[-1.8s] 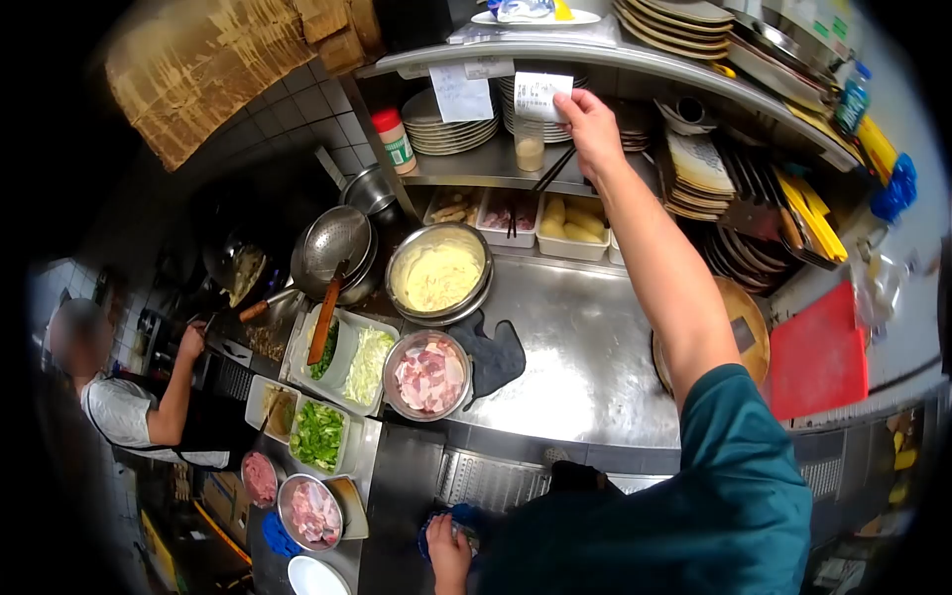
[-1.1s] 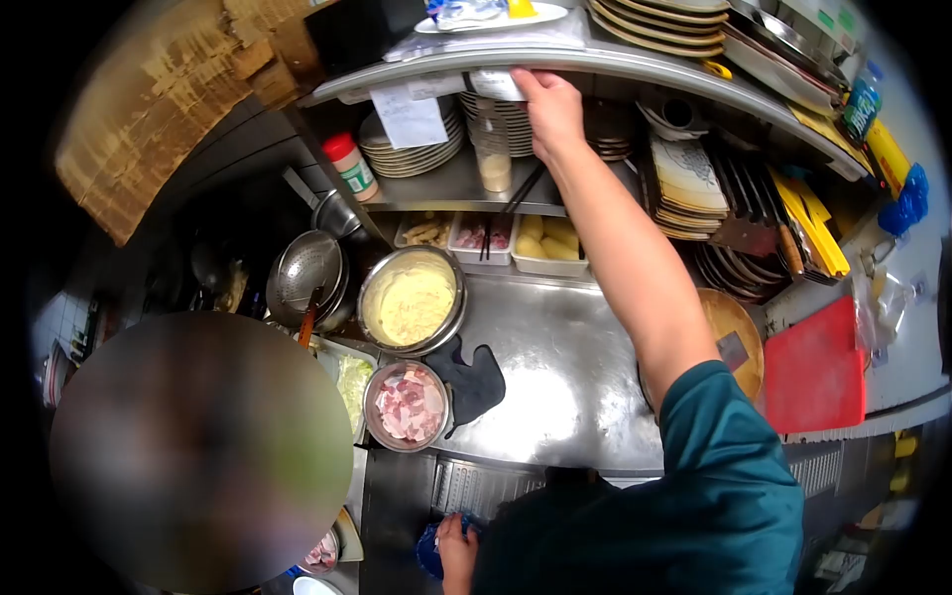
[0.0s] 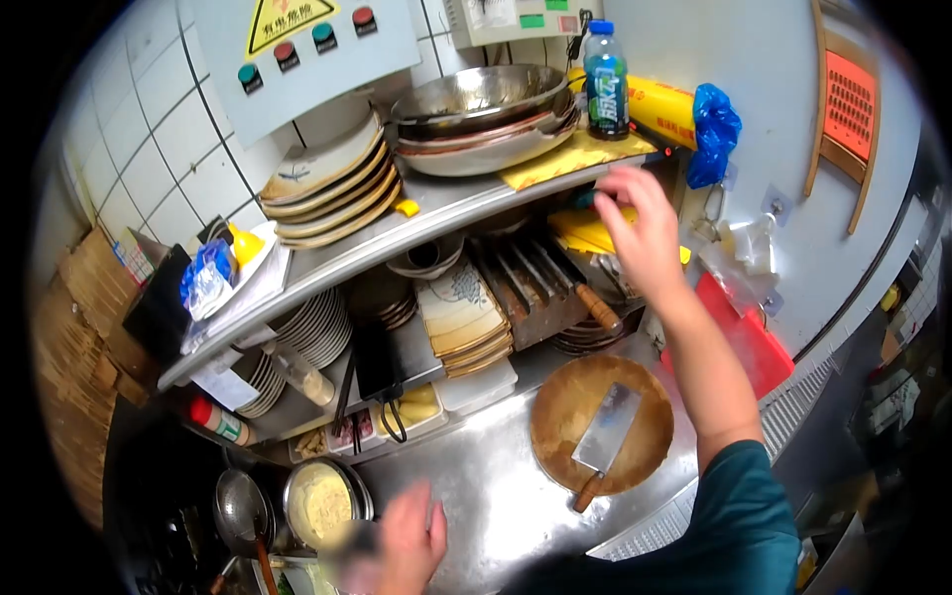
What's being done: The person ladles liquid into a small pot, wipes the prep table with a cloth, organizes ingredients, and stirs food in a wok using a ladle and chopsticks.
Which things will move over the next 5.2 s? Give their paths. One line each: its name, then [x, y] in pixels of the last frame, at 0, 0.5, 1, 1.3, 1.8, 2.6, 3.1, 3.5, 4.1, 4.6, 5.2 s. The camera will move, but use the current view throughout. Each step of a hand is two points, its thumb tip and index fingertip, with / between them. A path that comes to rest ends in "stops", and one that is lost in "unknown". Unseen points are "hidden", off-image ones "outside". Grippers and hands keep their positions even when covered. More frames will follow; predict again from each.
wide empty steel bowl: [479, 98] [496, 89] [473, 65] [454, 22] [482, 93] hidden hidden hidden hidden hidden hidden
large brown-rimmed ceramic dish: [485, 137] [513, 125] [487, 110] [490, 73] [625, 92] outside hidden hidden hidden hidden hidden
steel bowl of fatty pork slices: [370, 583] [370, 583] [370, 583] [370, 583] [370, 583] [370, 583] [370, 583] [370, 583] [370, 583] [370, 583] outside
left hand: [437, 508]/[428, 488] [480, 118]/[472, 115] [456, 66]/[418, 72] [439, 42]/[408, 62] [465, 99]/[431, 94] outside unknown
right hand: [599, 205]/[603, 192] [551, 128]/[555, 112] [532, 81]/[545, 91] outside/[552, 17] [773, 30]/[781, 10] [328, 561]/[356, 560] unknown

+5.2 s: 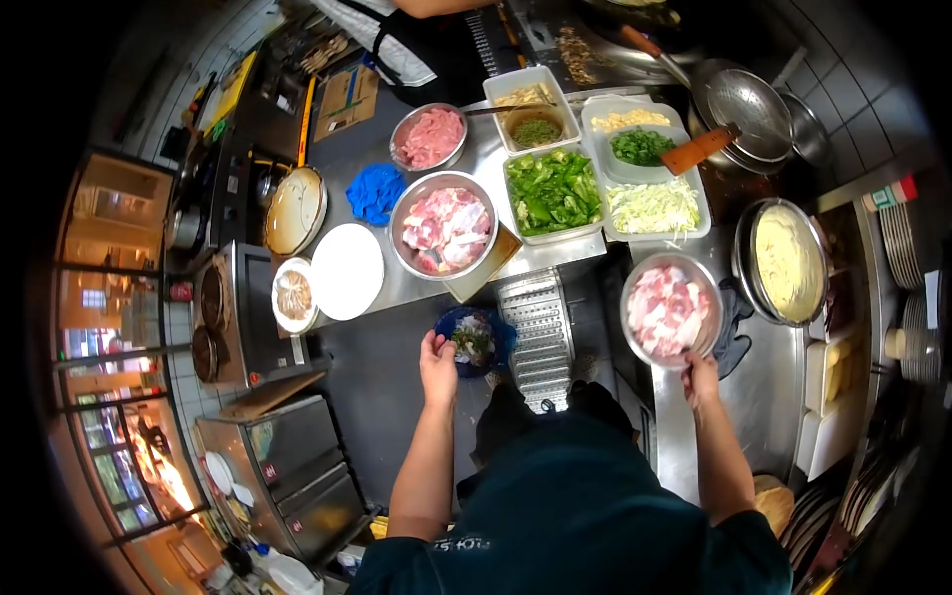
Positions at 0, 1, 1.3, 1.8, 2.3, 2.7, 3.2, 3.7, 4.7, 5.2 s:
steel bowl of fatty pork slices: [671, 309] [441, 230] [436, 227] [436, 237] [406, 290] [342, 298] [336, 279] stops
steel bowl of meat chunks: [443, 225] [443, 225] [443, 225] [431, 251] [408, 298] hidden hidden hidden hidden hidden
white bowl: [347, 271] [347, 271] [347, 271] [344, 271] [313, 273] [283, 210] stops
blue cloth: [375, 192] [375, 192] [375, 192] [375, 192] [375, 192] [375, 192] [375, 192] [376, 191] [461, 266] [316, 254]
rectangular ceramic plate: [488, 262] [488, 262] [488, 262] [488, 262] [488, 262] [488, 262] [488, 262] [463, 236] stops
left hand: [450, 342]/[432, 329] [372, 352]/[369, 340] [365, 364]/[362, 354] [340, 312]/[342, 314] [301, 312]/[302, 305] [271, 243]/[274, 242] [288, 269]/[279, 251] [378, 200]/[366, 174] [449, 272]/[457, 265] [290, 264]/[294, 242]
right hand: [687, 349]/[690, 348] [472, 255]/[474, 259] [467, 252]/[473, 244] [474, 266]/[481, 249] [451, 320]/[457, 296] [373, 321]/[386, 299] [373, 294]/[391, 280] [456, 281]/[487, 268] [462, 298]/[484, 283] [433, 164]/[433, 175]

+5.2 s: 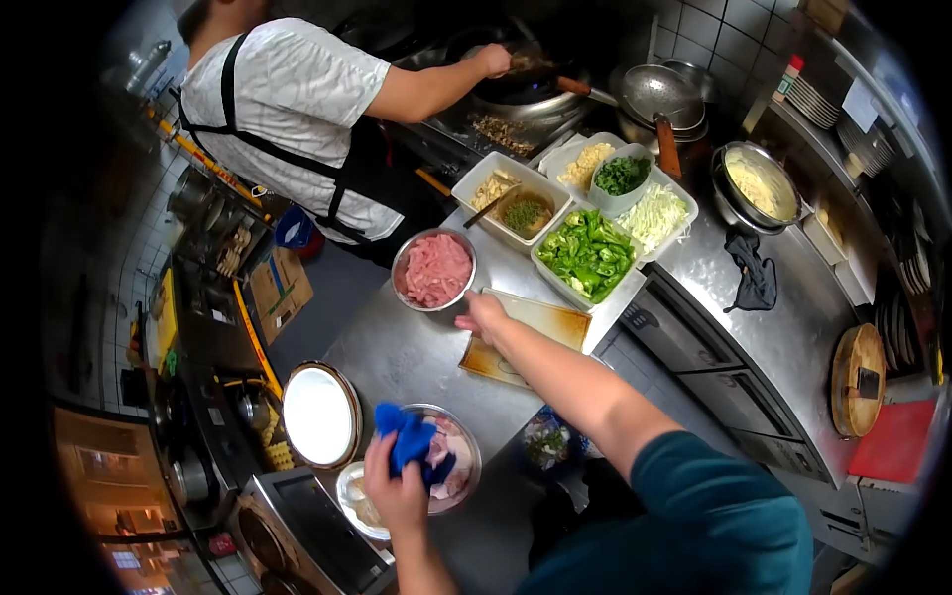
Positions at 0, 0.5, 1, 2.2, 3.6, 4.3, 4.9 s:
steel bowl of fatty pork slices: [442, 458] [442, 458] [442, 458] [428, 453] [541, 336] stops
blue cloth: [409, 442] [388, 541] [538, 361] [378, 347] [461, 428] [514, 458] [591, 485]
rectangular ceramic plate: [528, 335] [528, 335] [530, 340] [451, 281] stops
steel bowl of lean pink meat: [434, 269] [429, 286] [725, 339] [814, 322] stops
plastic-wrapped plate of food: [364, 500] [364, 500] [364, 500] [364, 500] [373, 499] [415, 437] [405, 365]
left hand: [404, 466]/[393, 440] [378, 560]/[363, 539] [558, 389]/[549, 369] [385, 362]/[369, 345] [342, 526]/[329, 532] [407, 482]/[396, 473] [337, 457]/[342, 455]
right hand: [464, 289]/[464, 302] [460, 300]/[457, 310] [748, 375]/[740, 376] [467, 445]/[482, 432] [602, 414]/[602, 417] [510, 462]/[506, 451] [587, 490]/[587, 475]

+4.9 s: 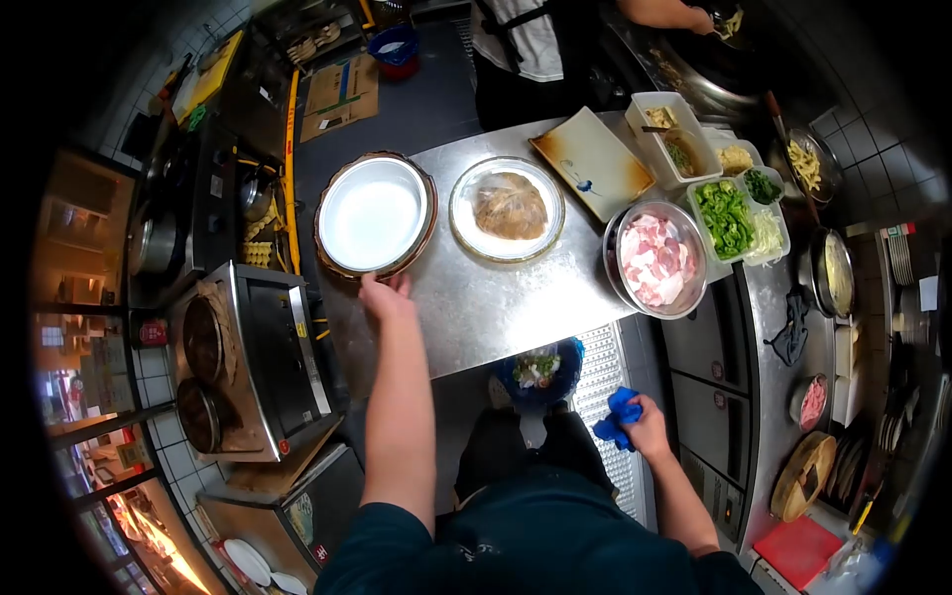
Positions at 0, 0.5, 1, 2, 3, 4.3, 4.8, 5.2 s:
large brown-rimmed ceramic dish: [376, 219] [390, 311] [397, 346] [406, 335] stops
white bowl: [372, 214] [377, 301] [387, 336] [375, 212] stops
blue cloth: [619, 418] [552, 413] [476, 399] [533, 306] stops
left hand: [373, 269]/[375, 270] [380, 365]/[372, 356] [372, 388]/[362, 391] [356, 261]/[314, 252] [587, 521]/[579, 521] [444, 580]/[438, 574] [355, 559]/[355, 554] [309, 545]/[306, 541]
right hand: [623, 420]/[630, 406] [541, 390]/[553, 399] [452, 380]/[468, 358] [567, 391]/[586, 356] [713, 459]/[711, 439] [486, 536]/[467, 524] [415, 476]/[411, 459] [417, 466]/[417, 451]

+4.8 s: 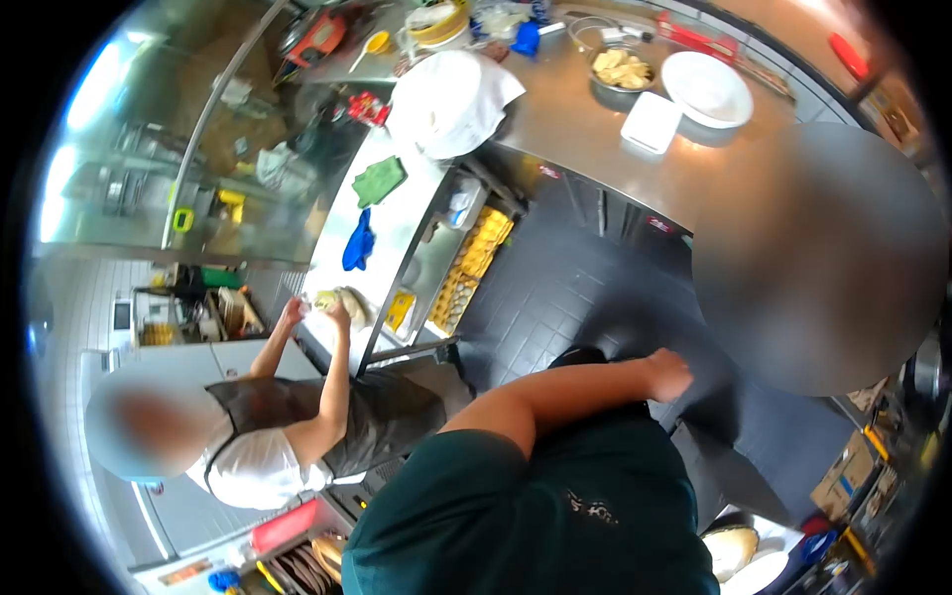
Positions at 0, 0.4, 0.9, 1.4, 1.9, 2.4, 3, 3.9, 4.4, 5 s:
left hand: [669, 387]/[670, 383] [734, 385]/[736, 371] [797, 425]/[800, 418] [825, 529]/[827, 528] unknown
right hand: [661, 499]/[669, 492] [662, 495]/[666, 491] [633, 501]/[618, 491] [777, 553]/[773, 558] [852, 565]/[851, 569] [868, 556]/[870, 554] unknown

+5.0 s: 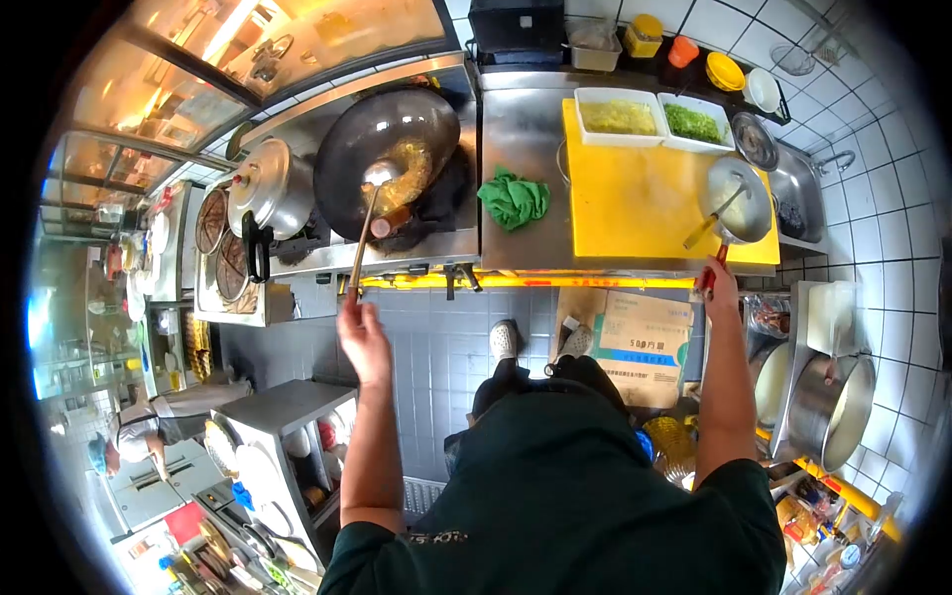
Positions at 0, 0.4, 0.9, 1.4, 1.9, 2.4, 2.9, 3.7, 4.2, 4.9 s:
long steel ladle with wooden grip: [367, 225] [365, 226] [365, 226] [365, 226] [365, 226] [365, 226] [365, 226] [365, 226] [353, 223] [345, 218]
small pot with red handle: [738, 202] [735, 202] [735, 210] [735, 210] [735, 210] [735, 210] [740, 200] [580, 186] [509, 175] [506, 169]
green cloth: [513, 198] [513, 198] [513, 198] [513, 198] [513, 198] [513, 198] [559, 187] [657, 184] stops
left hand: [369, 306]/[358, 297] [381, 295]/[384, 290] [410, 299]/[414, 297] [418, 272]/[418, 270] [423, 271]/[420, 264] [480, 295]/[477, 302] [576, 193]/[566, 175] [356, 328]/[322, 304] [332, 303]/[326, 273] [355, 274]/[346, 261]
right hand: [710, 258]/[710, 263] [715, 262]/[712, 259] [741, 299]/[729, 295] [664, 403]/[660, 402] [660, 404]/[657, 404] [684, 366]/[688, 359] [716, 246]/[714, 248] [607, 272]/[611, 279] [534, 246]/[541, 248] [684, 110]/[679, 77]

